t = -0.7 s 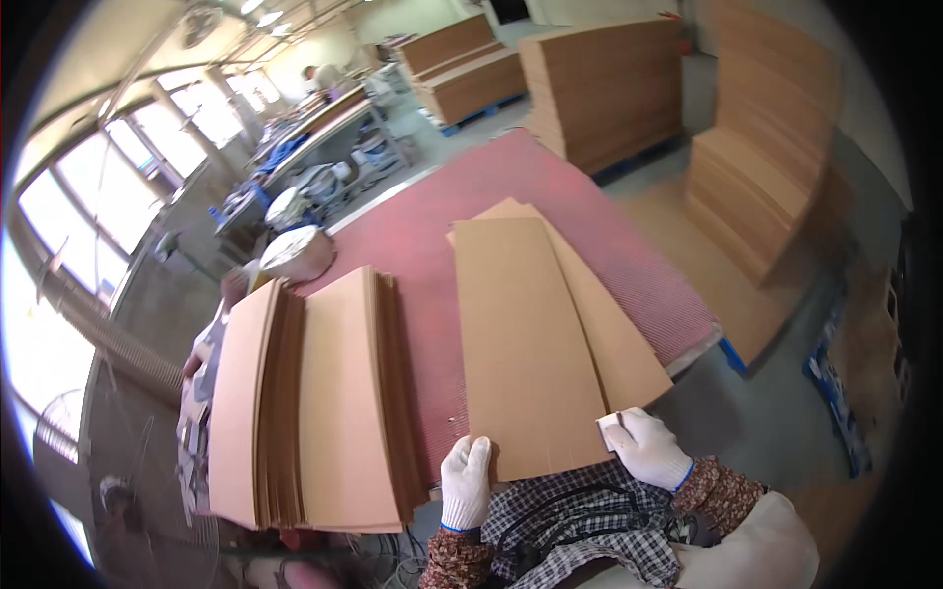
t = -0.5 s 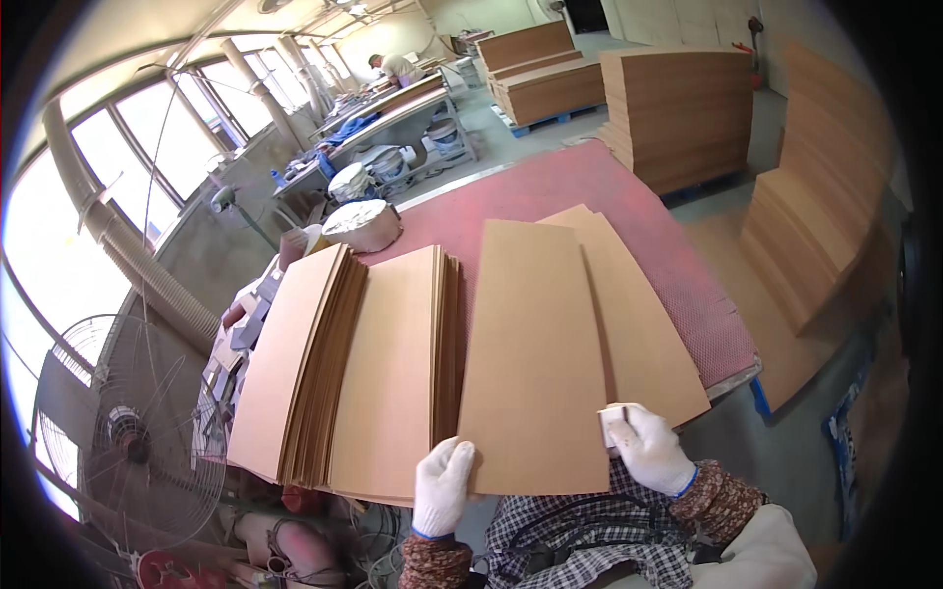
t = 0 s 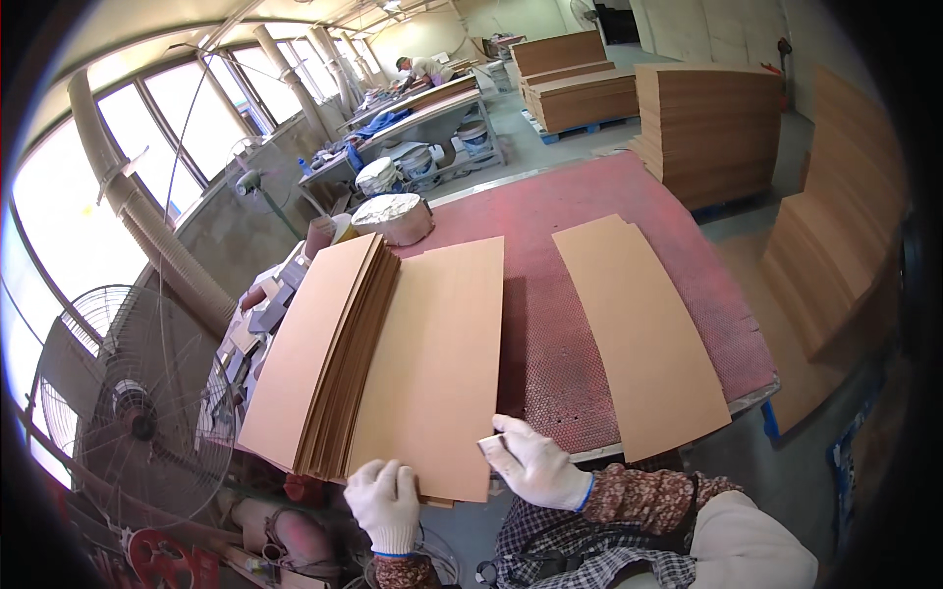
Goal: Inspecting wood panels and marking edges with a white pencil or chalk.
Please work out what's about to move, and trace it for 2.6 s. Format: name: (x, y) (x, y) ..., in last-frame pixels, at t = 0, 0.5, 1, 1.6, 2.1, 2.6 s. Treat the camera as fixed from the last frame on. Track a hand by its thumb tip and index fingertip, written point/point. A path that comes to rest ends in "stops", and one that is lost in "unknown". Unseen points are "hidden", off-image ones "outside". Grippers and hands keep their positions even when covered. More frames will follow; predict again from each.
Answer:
tan rectangular wood panel: (438, 364) (423, 365) (419, 374) stops
small white chalk-like block: (492, 445) (465, 441) (702, 449) (718, 432) (722, 441) (711, 402)
left hand: (402, 471)/(393, 465) (381, 469)/(375, 466) (600, 410)/(590, 384) (620, 386)/(603, 356) (621, 385)/(604, 358) (627, 391)/(610, 363)
right hand: (487, 443)/(482, 438) (464, 440)/(467, 438) (698, 458)/(701, 449) (717, 433)/(719, 433) (718, 441)/(728, 449) (707, 404)/(718, 411)

